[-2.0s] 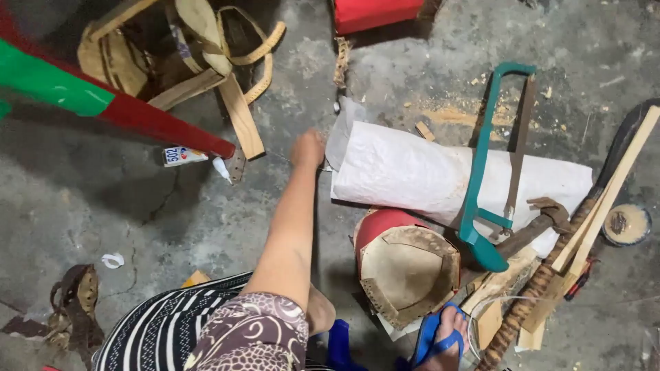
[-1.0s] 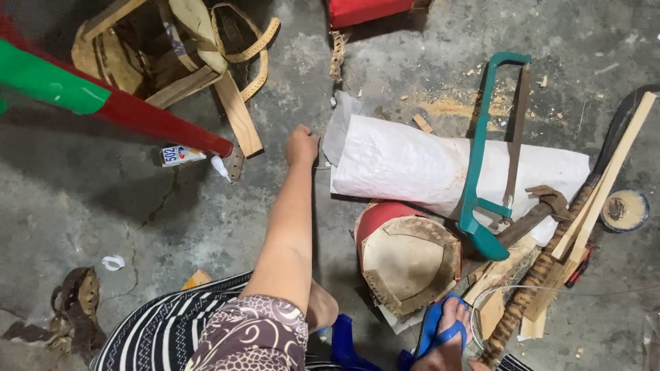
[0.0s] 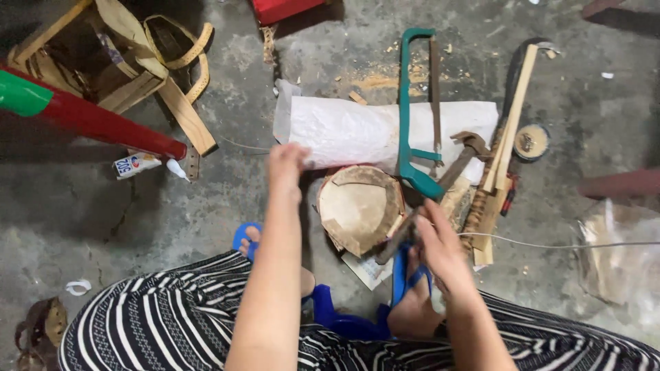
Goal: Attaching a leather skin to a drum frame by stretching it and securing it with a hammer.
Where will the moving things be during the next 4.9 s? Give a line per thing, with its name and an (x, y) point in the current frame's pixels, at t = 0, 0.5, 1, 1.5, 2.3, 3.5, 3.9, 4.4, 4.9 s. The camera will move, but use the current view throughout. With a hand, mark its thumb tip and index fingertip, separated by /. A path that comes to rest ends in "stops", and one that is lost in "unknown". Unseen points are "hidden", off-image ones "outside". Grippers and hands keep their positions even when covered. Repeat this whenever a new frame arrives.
left hand: (307, 149)/(299, 146) (335, 166)/(337, 166) (333, 166)/(337, 166) (335, 165)/(336, 166) (338, 162)/(336, 163) (386, 188)/(397, 183) (390, 191)/(394, 187) (394, 190)/(399, 177) (397, 190)/(395, 188)
right hand: (422, 219)/(428, 203) (375, 207)/(397, 198) (385, 209)/(397, 198) (394, 203)/(403, 197) (395, 209)/(397, 194) (393, 205)/(410, 188) (397, 205)/(397, 188) stops

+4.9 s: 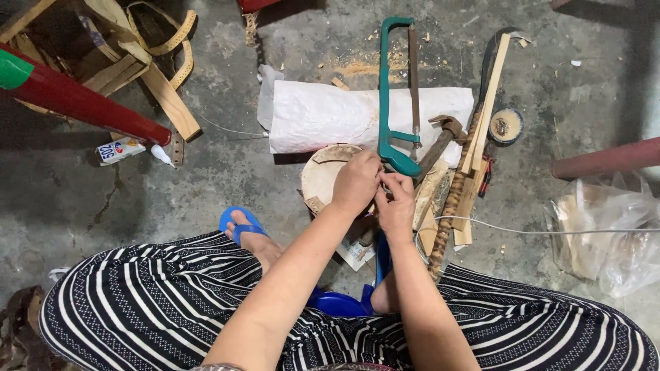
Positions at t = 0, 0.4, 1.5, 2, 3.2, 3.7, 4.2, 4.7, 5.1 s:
claw hammer with wooden handle: (428, 162) (428, 162) (428, 162) (428, 162) (428, 162) (422, 169) (450, 176) (423, 220) (410, 228)
left hand: (380, 171)/(378, 170) (380, 175)/(376, 172) (379, 167)/(372, 169) (361, 163)/(356, 165) (381, 173)/(376, 173) (381, 172)/(375, 174) (379, 169)/(374, 173) stops
right hand: (379, 188)/(379, 173) (379, 188)/(381, 174) (380, 183)/(387, 163) (393, 168)/(393, 166) (413, 162)/(417, 154) (419, 173)/(443, 158) (445, 161)/(453, 165) (408, 246)/(408, 229) (401, 249)/(408, 223)

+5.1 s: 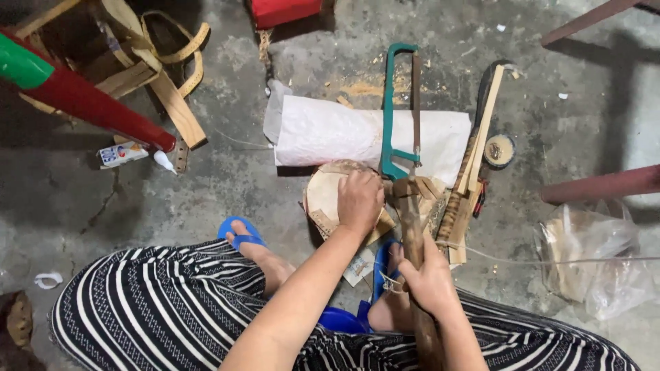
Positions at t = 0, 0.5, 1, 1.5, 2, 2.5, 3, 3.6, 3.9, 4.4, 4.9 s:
claw hammer with wooden handle: (415, 242) (420, 233) (414, 236) (408, 242) (416, 237) (537, 333) (501, 272) (460, 203) (459, 187) (458, 198) (469, 180)
left hand: (380, 188)/(379, 187) (378, 187)/(378, 184) (377, 187)/(378, 186) (376, 189)/(376, 189) (375, 188)/(376, 186) (381, 193)/(378, 193) (380, 188)/(375, 189) (380, 189)/(369, 190) (382, 188)/(368, 193) (383, 188)/(367, 192) (389, 223)/(373, 167)
right hand: (404, 264)/(411, 238) (406, 256)/(419, 242) (397, 251)/(415, 242) (394, 253)/(410, 237) (397, 255)/(418, 242) outside/(547, 319) (599, 276)/(615, 250) (442, 221)/(448, 205) (447, 211)/(453, 191) (444, 217)/(448, 198) (452, 204)/(459, 181)

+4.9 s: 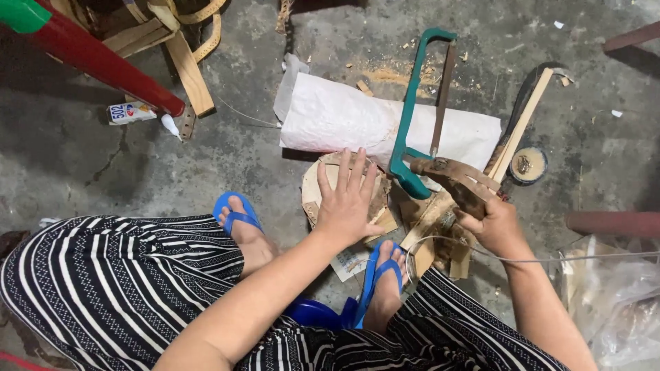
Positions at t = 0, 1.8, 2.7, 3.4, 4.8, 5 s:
small red drum with leather skin: (343, 191) (326, 197) (323, 188) stops
claw hammer with wooden handle: (472, 198) hidden (418, 250) (422, 243) (423, 240) (430, 244)
left hand: (381, 228)/(372, 166) (357, 234)/(353, 222) (358, 224)/(355, 207) (354, 221)/(356, 210) (356, 220)/(361, 212) (355, 223)/(360, 207)
right hand: (454, 216)/(467, 193) (605, 360)/(608, 342) (406, 254)/(413, 229) (413, 250)/(421, 230) (413, 246)/(420, 225) (418, 248)/(427, 228)

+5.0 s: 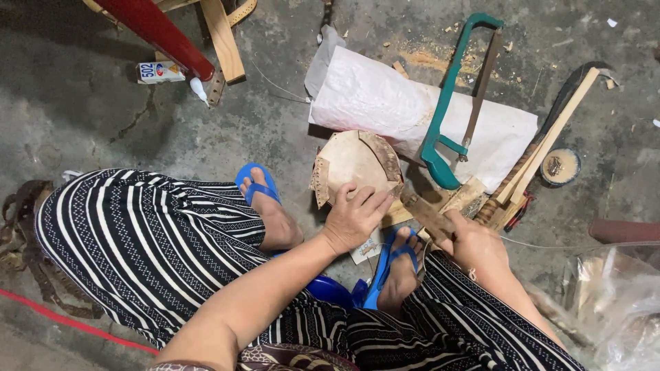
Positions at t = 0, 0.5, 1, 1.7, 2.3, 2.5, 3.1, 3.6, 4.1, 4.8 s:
claw hammer with wooden handle: (454, 239) (454, 230) (460, 227) (449, 234) (448, 233) (457, 232) (450, 237) (454, 233) (458, 232) (458, 227)
left hand: (386, 209)/(392, 194) (385, 206)/(393, 193) (385, 206)/(394, 191) (389, 206)/(393, 191) (386, 206)/(392, 189) (387, 206)/(392, 189) (386, 204)/(393, 187) (388, 203)/(392, 188) (386, 203)/(393, 186) (396, 190)/(387, 192)

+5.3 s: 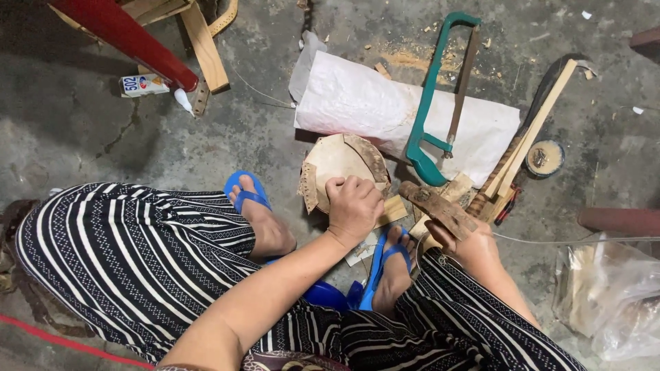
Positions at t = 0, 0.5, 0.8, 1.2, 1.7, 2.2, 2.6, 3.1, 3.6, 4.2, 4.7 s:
claw hammer with wooden handle: (457, 223) (447, 226) (438, 231) (445, 229) (442, 230) (445, 231) (447, 237) (442, 231) stops
right hand: (436, 233)/(442, 220) (422, 233)/(434, 226) (421, 238)/(434, 222) (424, 239)/(439, 221) (427, 237)/(436, 215) (423, 240)/(432, 220) (423, 235)/(432, 217) (430, 234)/(441, 215) (430, 239)/(442, 214) (427, 239)/(433, 212) (431, 233)/(434, 213)

